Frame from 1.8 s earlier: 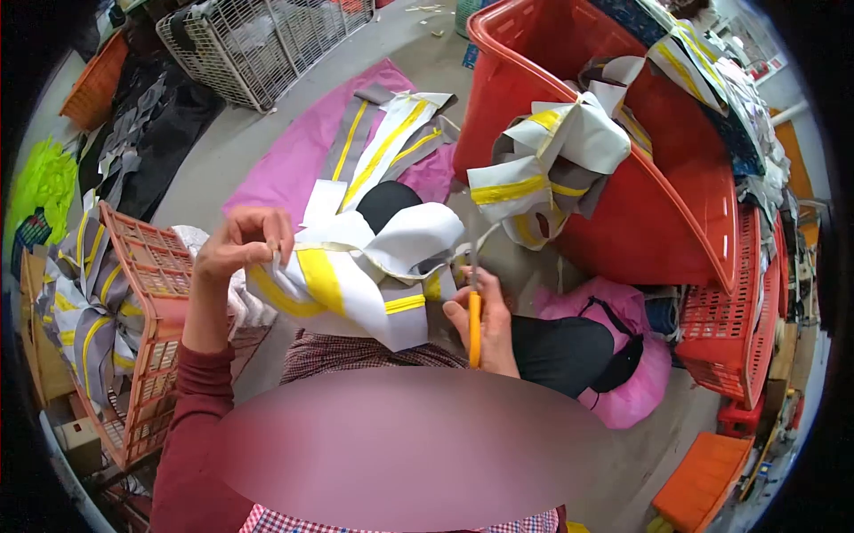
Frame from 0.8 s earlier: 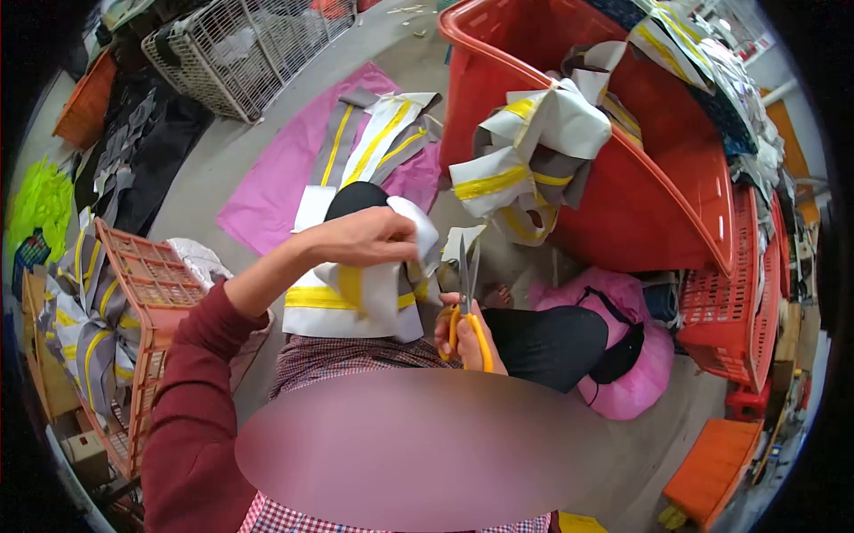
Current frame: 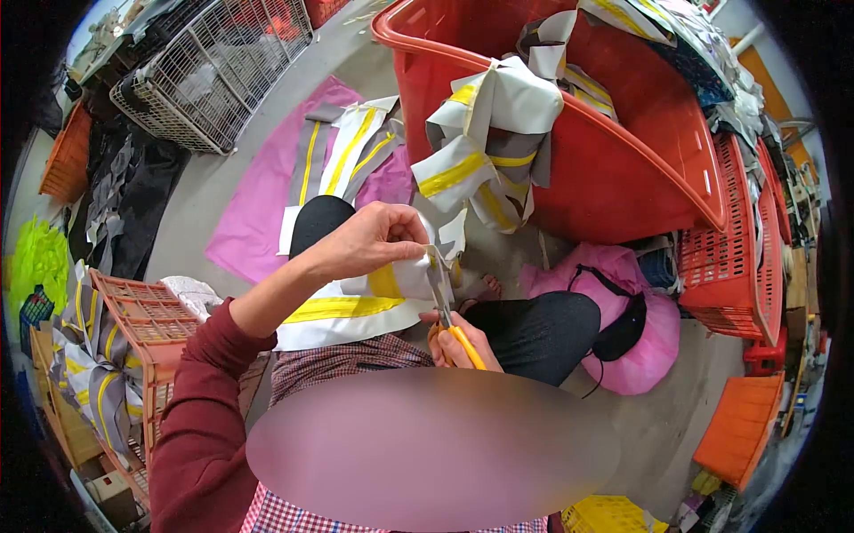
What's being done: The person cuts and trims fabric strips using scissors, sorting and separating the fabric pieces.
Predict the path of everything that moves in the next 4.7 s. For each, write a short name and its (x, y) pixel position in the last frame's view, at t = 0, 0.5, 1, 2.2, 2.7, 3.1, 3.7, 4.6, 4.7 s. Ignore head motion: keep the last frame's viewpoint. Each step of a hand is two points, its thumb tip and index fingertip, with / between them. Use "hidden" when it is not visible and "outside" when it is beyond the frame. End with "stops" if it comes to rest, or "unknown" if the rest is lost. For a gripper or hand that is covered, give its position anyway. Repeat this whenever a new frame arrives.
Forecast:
orange-handled scissors: (447, 320) (448, 313) (505, 296) (493, 260) (505, 252) (530, 270) (517, 271) (518, 334) (524, 327)
grey and white strip with yellow stripe: (354, 304) (357, 303) (372, 310) (292, 165) (303, 181) stops
grey and white strip with yellow stripe: hidden hidden hidden (431, 259) (431, 259) (446, 267) (465, 231) (451, 333) (451, 328)
left hand: (424, 251)/(422, 249) (428, 257)/(421, 247) (436, 268)/(432, 255) (269, 140)/(268, 138) (398, 210)/(402, 209) (438, 284)/(433, 283) (454, 244)/(459, 245) (465, 275)/(490, 269) (467, 275)/(486, 268)
right hand: (440, 334)/(425, 319) (436, 329)/(429, 309) (459, 315)/(485, 285) (473, 265)/(480, 247) (497, 258)/(495, 241) (529, 271)/(511, 254) (499, 279)/(501, 260) (457, 345)/(501, 304) (472, 331)/(508, 302)

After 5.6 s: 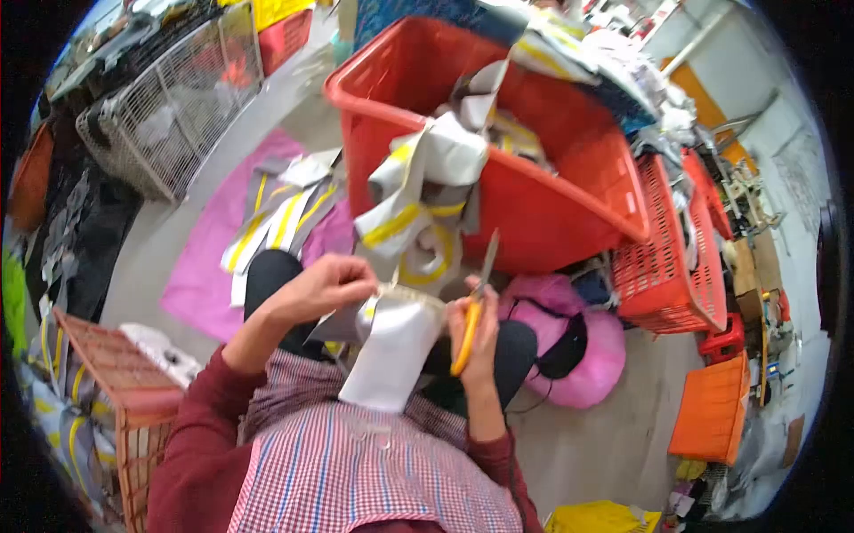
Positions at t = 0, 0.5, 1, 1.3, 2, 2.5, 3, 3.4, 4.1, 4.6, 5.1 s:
orange-handled scissors: (476, 296) (409, 360) (409, 355) (408, 367) (394, 336) (392, 343) (392, 343) (372, 349) (461, 344) (376, 368) (360, 368)
grey and white strip with yellow stripe: (394, 346) (373, 331) (393, 313) (387, 326) (259, 288) (194, 311) (196, 289) (221, 311) (290, 310) (268, 328) (275, 337)
grey and white strip with yellow stripe: hidden hidden hidden hidden (302, 326) (302, 326) (302, 326) (302, 326) (374, 258) (304, 271) hidden
left hand: (373, 291)/(370, 299) (374, 294)/(381, 288) (387, 313)/(386, 292) (384, 328)/(395, 315) (146, 315)/(155, 311) (144, 211)/(144, 198) (110, 273)/(106, 264) (275, 333)/(266, 317) (299, 222)/(291, 232) (280, 279)/(271, 280) (298, 282)/(297, 279)
right hand: (457, 305)/(472, 284) (393, 378)/(401, 348) (393, 371)/(397, 349) (394, 382)/(395, 358) (377, 351)/(382, 331) (378, 357)/(378, 341) (378, 357)/(378, 342) (355, 365)/(358, 343) (447, 351)/(443, 335) (361, 395)/(362, 354) (346, 391)/(340, 363)

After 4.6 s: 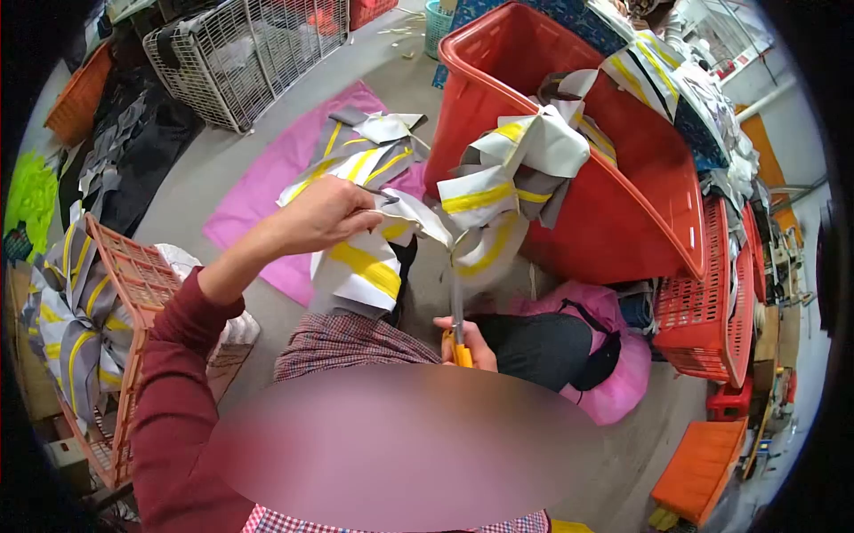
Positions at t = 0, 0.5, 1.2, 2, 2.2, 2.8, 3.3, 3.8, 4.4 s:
orange-handled scissors: (458, 336) (444, 333) (489, 333) (547, 311) (549, 289) (462, 268) (502, 271) (518, 280) (507, 269)
grey and white strip with yellow stripe: (358, 270) (368, 274) (395, 287) (431, 278) (415, 278) (354, 276) (312, 167) (379, 37) (385, 141)
grey and white strip with yellow stripe: (407, 220) hidden hidden hidden hidden (425, 255) (411, 272) (404, 264) (410, 268)
left hand: (380, 223)/(365, 222) (409, 228)/(405, 225) (480, 272)/(468, 265) (498, 256)/(481, 256) (541, 295)/(522, 293) (420, 202)/(409, 212) (313, 93)/(303, 99) outside (385, 184)/(383, 183)
right hand: (436, 361)/(445, 319) (426, 355)/(422, 324) (477, 353)/(462, 319) (513, 325)/(527, 297) (488, 321)/(530, 285) (422, 277)/(453, 240) (476, 286)/(485, 264) (493, 285)/(503, 271) (476, 278)/(498, 255)

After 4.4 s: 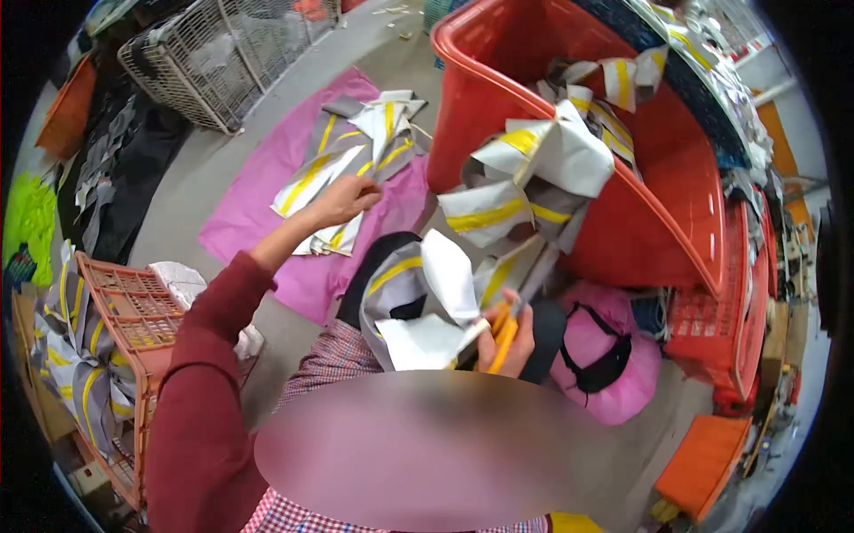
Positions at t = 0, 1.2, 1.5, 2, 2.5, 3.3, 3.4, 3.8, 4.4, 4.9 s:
orange-handled scissors: (514, 310) (457, 376) (443, 364) (444, 355) (441, 343) (461, 318) (460, 318) (451, 316) (457, 316) (427, 356)
grey and white strip with yellow stripe: (407, 306) (353, 284) (348, 288) (352, 295) (311, 268) (343, 198) stops
grey and white strip with yellow stripe: (460, 273) (460, 273) (460, 273) (460, 273) (460, 273) (378, 87) (368, 146) (330, 286) (367, 268) (320, 335)
left hand: (377, 202)/(376, 198) (420, 290)/(408, 296) (428, 292)/(414, 301) (424, 303)/(417, 306) (352, 251)/(347, 260) (332, 1)/(326, 8) (317, 100)/(318, 104) (384, 237)/(388, 232) (413, 254)/(413, 251) (349, 290)/(353, 289)
right hand: (479, 319)/(504, 294) (441, 396)/(441, 367) (429, 382)/(424, 360) (429, 372)/(422, 349) (426, 360)/(422, 342) (453, 327)/(443, 311) (450, 327)/(442, 311) (444, 324)/(434, 311) (450, 326)/(439, 311) (410, 375)/(407, 347)

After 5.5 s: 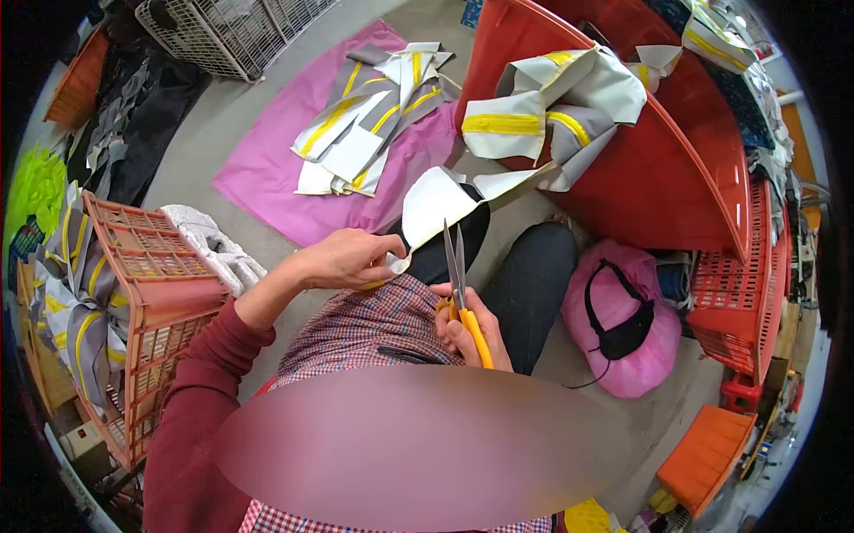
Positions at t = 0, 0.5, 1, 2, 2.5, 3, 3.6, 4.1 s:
orange-handled scissors: (460, 302) (445, 299) (410, 280) (415, 278) (459, 256) (480, 225) (506, 245) (528, 255)
grey and white strip with yellow stripe: (380, 270) (351, 250) (330, 239) (333, 246) (331, 155) outside (399, 86) (399, 86)
grey and white strip with yellow stripe: hidden hidden hidden hidden hidden hidden (524, 139) (545, 137)
left hand: (394, 278)/(399, 258) (380, 230)/(376, 230) (357, 219)/(356, 217) (360, 221)/(366, 231) (374, 71)/(366, 83) outside (532, 195)/(532, 189) (561, 104)/(544, 100)
right hand: (440, 324)/(435, 291) (426, 323)/(424, 293) (392, 305)/(406, 288) (401, 301)/(409, 287) (439, 276)/(441, 249) (470, 258)/(464, 235) (496, 258)/(483, 236) (525, 264)/(503, 243)

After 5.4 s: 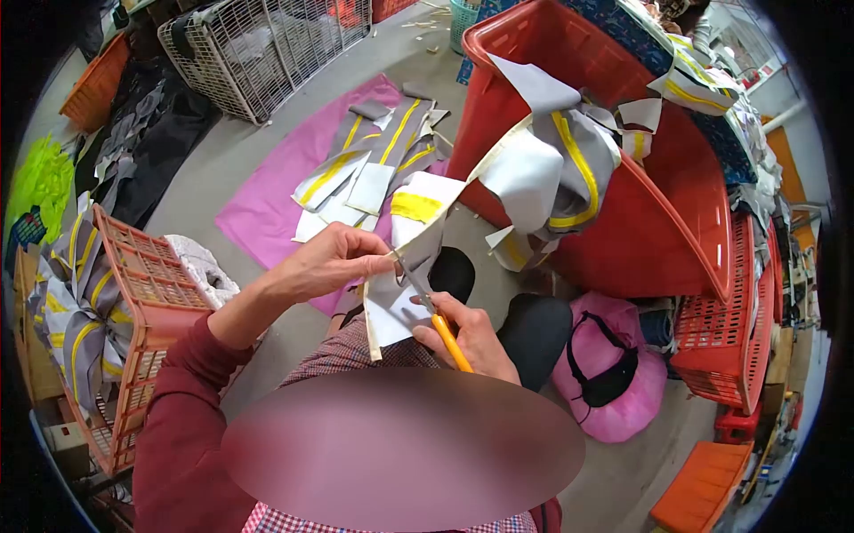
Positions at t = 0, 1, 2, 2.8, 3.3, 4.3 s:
orange-handled scissors: (431, 309) (451, 305) (440, 273) (464, 279) (475, 282) (463, 271)
grey and white strip with yellow stripe: (407, 260) (423, 215) (388, 269) (401, 166) (404, 145) (381, 187)
left hand: (393, 263)/(396, 274) (494, 163)/(484, 156) (400, 226)/(399, 235) unknown
right hand: (413, 335)/(425, 306) (435, 336)/(441, 302) (421, 298)/(433, 268) unknown

